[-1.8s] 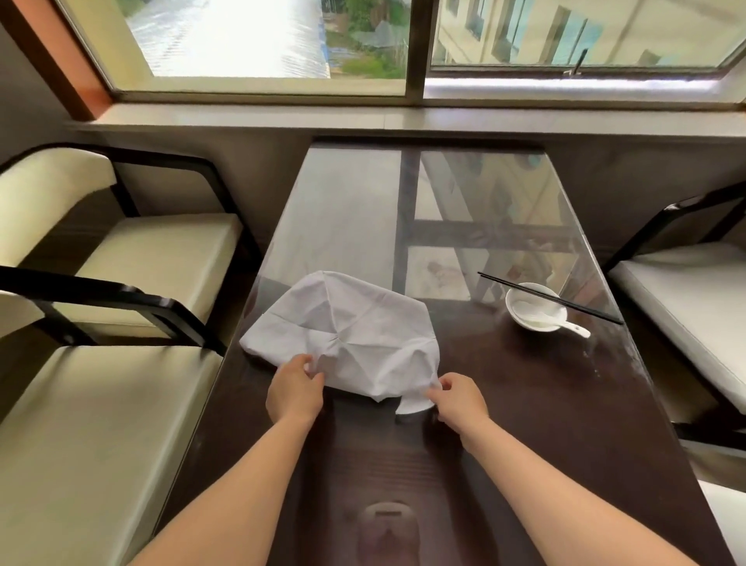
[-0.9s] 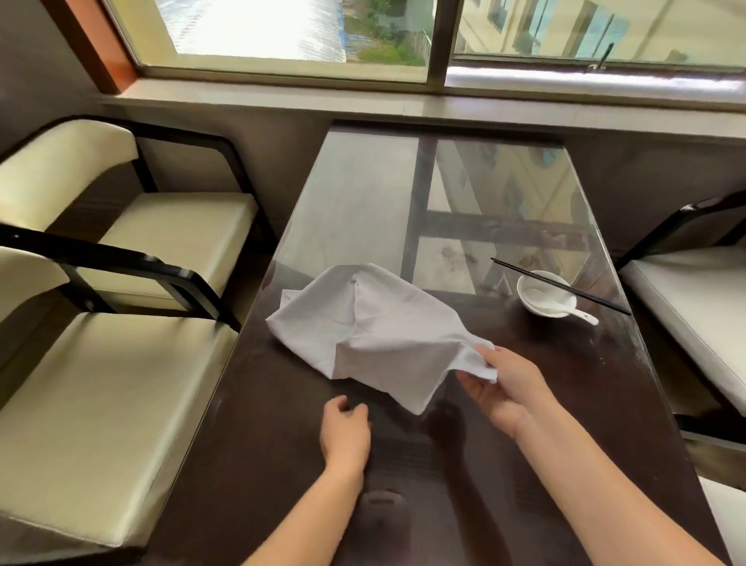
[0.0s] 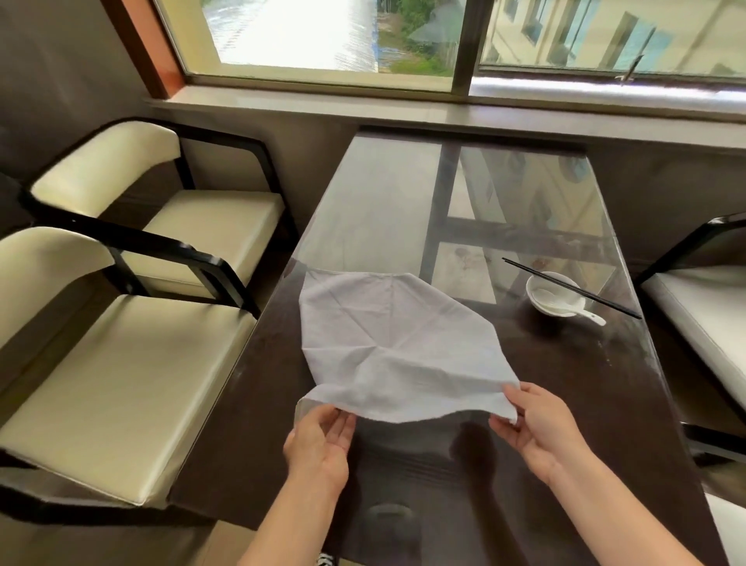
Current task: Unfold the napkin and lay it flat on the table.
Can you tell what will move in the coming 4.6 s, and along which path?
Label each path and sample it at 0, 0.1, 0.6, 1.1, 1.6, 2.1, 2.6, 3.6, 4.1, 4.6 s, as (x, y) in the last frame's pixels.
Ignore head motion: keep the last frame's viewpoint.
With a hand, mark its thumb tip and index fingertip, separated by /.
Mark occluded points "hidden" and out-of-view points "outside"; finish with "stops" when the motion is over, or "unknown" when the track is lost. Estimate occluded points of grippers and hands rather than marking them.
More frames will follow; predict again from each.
white cloth napkin: (400, 348) (401, 358) (412, 376) (403, 388) (407, 391) (400, 387) stops
left hand: (338, 411)/(323, 405) (330, 415)/(321, 417) (301, 420)/(298, 412) (270, 452)/(272, 446) (323, 420)/(314, 389) (352, 415)/(339, 379) (352, 418)/(339, 386) (336, 423)/(324, 385) (300, 458)/(291, 423) (268, 459)/(274, 448)
right hand: (505, 389)/(498, 386) (510, 401)/(501, 399) (533, 422)/(525, 423) (514, 471)/(527, 470) (510, 423)/(533, 410) (497, 324)/(500, 317) (497, 331)/(496, 315) (473, 420)/(485, 386) (490, 481)/(505, 455) (502, 526)/(519, 491)

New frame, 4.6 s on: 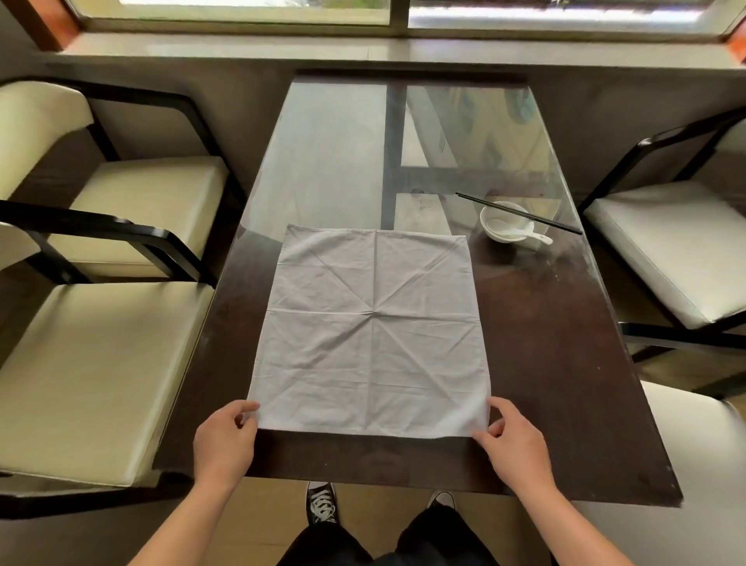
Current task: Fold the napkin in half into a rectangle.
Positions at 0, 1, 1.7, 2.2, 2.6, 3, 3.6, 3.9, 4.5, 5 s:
white cloth napkin: (372, 324) (376, 324) (370, 347) (368, 330) (369, 321) stops
left hand: (251, 411)/(255, 402) (242, 397)/(248, 389) (245, 351)/(247, 352) (258, 288)/(258, 292) (268, 267)/(267, 271) (272, 270)/(268, 276) (277, 269)/(277, 275) (274, 265)/(271, 269) (268, 306)/(258, 296) (259, 358)/(247, 343)
right hand: (475, 429)/(487, 398) (500, 414)/(493, 407) (498, 347)/(496, 358) (469, 279)/(472, 289) (458, 264)/(461, 275) (456, 266)/(463, 279) (443, 274)/(448, 273) (448, 267)/(454, 259) (463, 290)/(470, 278) (471, 336)/(477, 324)

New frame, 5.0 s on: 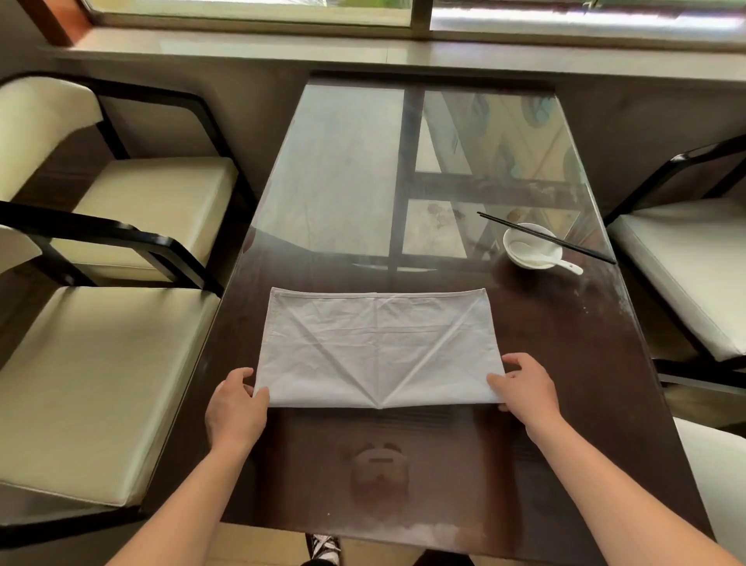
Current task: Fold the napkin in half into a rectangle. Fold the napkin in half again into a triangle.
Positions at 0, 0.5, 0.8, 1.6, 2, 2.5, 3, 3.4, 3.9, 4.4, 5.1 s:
white cloth napkin: (378, 350) (387, 372) (392, 384) (370, 374) (365, 368) (365, 367) (369, 367) stops
left hand: (261, 388)/(249, 371) (283, 403)/(281, 376) (399, 486)/(400, 440) (380, 461)/(378, 434) (374, 469)/(374, 423) (378, 475)/(372, 431) (385, 475)/(372, 436) (396, 470)/(381, 421) (399, 471)/(383, 424) (399, 463)/(386, 419) (403, 464)/(388, 414)
right hand: (491, 374)/(498, 361) (495, 438)/(500, 407) (504, 454)/(494, 457) (466, 377)/(473, 382) (434, 341)/(441, 347) (425, 341)/(427, 347) (424, 346)/(429, 338) (413, 434)/(406, 402) (481, 420)/(484, 388) (514, 398)/(518, 394) (507, 381)/(514, 375)

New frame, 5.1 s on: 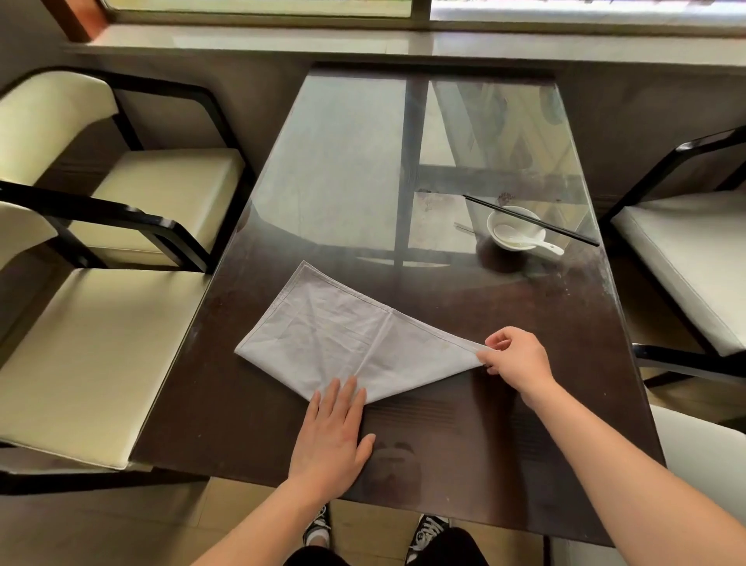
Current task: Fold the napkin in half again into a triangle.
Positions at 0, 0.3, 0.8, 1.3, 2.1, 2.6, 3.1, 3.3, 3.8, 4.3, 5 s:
white cloth napkin: (351, 337) (353, 342) (360, 347) (362, 342) (366, 340) (362, 343) (365, 343) (366, 342) (370, 338) stops
left hand: (372, 428)/(362, 383) (385, 439)/(379, 392) (295, 368)/(282, 354) (299, 382)/(277, 367) (319, 405)/(308, 363) (314, 404)/(310, 375) (279, 365)/(285, 334) (274, 366)/(284, 334) (268, 389)/(271, 368) (269, 358)/(272, 355) (263, 346)/(268, 342)
right hand: (480, 355)/(487, 350) (483, 318)/(488, 312) (475, 330)/(472, 327) (459, 295)/(461, 295) (433, 311)/(434, 303) (408, 381)/(406, 364) (365, 422)/(357, 405) (361, 404)/(360, 406) (359, 380)/(360, 383) (359, 332)/(361, 338) (369, 321)/(373, 321)

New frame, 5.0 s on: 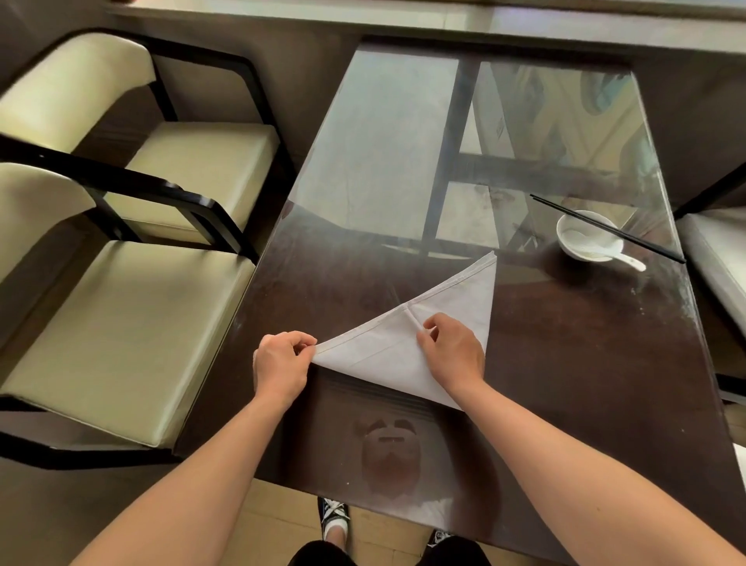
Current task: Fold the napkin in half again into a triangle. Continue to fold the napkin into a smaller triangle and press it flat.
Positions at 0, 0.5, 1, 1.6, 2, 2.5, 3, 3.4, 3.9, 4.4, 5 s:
white cloth napkin: (422, 338) (419, 340) (420, 338) (421, 337) (421, 340) (420, 338) (429, 330) (438, 335) (450, 337) (458, 325) (463, 334)
left hand: (310, 345)/(316, 341) (321, 353)/(314, 349) (311, 346)/(306, 351) (320, 349)/(302, 352) (331, 346)/(303, 338) (322, 346)/(314, 343) (330, 325)/(335, 313) (341, 320)/(353, 300) (398, 281)/(405, 277) (470, 253)/(468, 250) (495, 252)/(483, 257)
right hand: (425, 327)/(427, 328) (404, 314)/(412, 316) (411, 306)/(413, 318) (437, 361)/(439, 353) (464, 400)/(468, 387) (464, 404)/(473, 380) (437, 418)/(450, 393) (460, 417)/(459, 415) (469, 409)/(466, 409) (469, 403)/(478, 404) (473, 388)/(484, 398)

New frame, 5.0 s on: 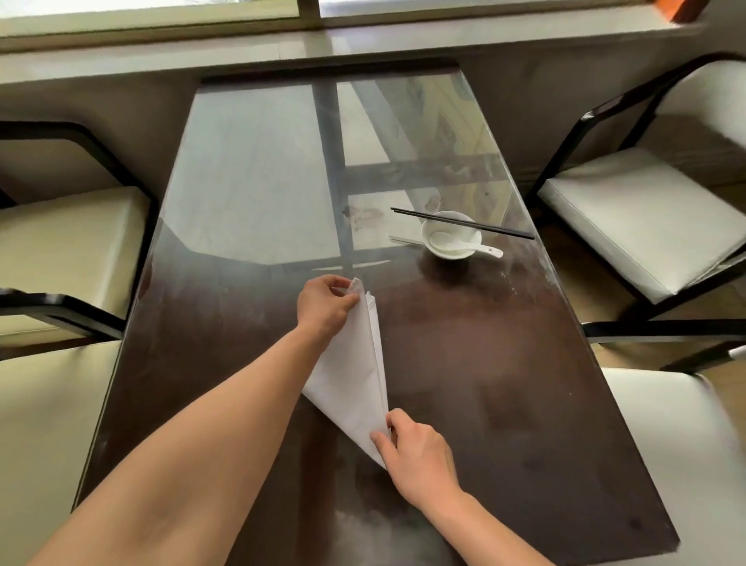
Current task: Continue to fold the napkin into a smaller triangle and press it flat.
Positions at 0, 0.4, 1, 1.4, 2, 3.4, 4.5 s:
white cloth napkin: (352, 373) (355, 377) (356, 379) (357, 378) (340, 385) (321, 383) (327, 393)
left hand: (361, 280)/(354, 287) (363, 286)/(355, 293) (370, 299)/(365, 303) (350, 321)/(346, 307) (350, 481)/(318, 444) (238, 480)/(256, 472) (261, 508)/(263, 487)
right hand: (374, 428)/(388, 434) (378, 421)/(391, 425) (377, 420)/(392, 431) (381, 420)/(396, 437) (365, 396)/(374, 410) (411, 375)/(410, 365) (403, 380)/(412, 389)

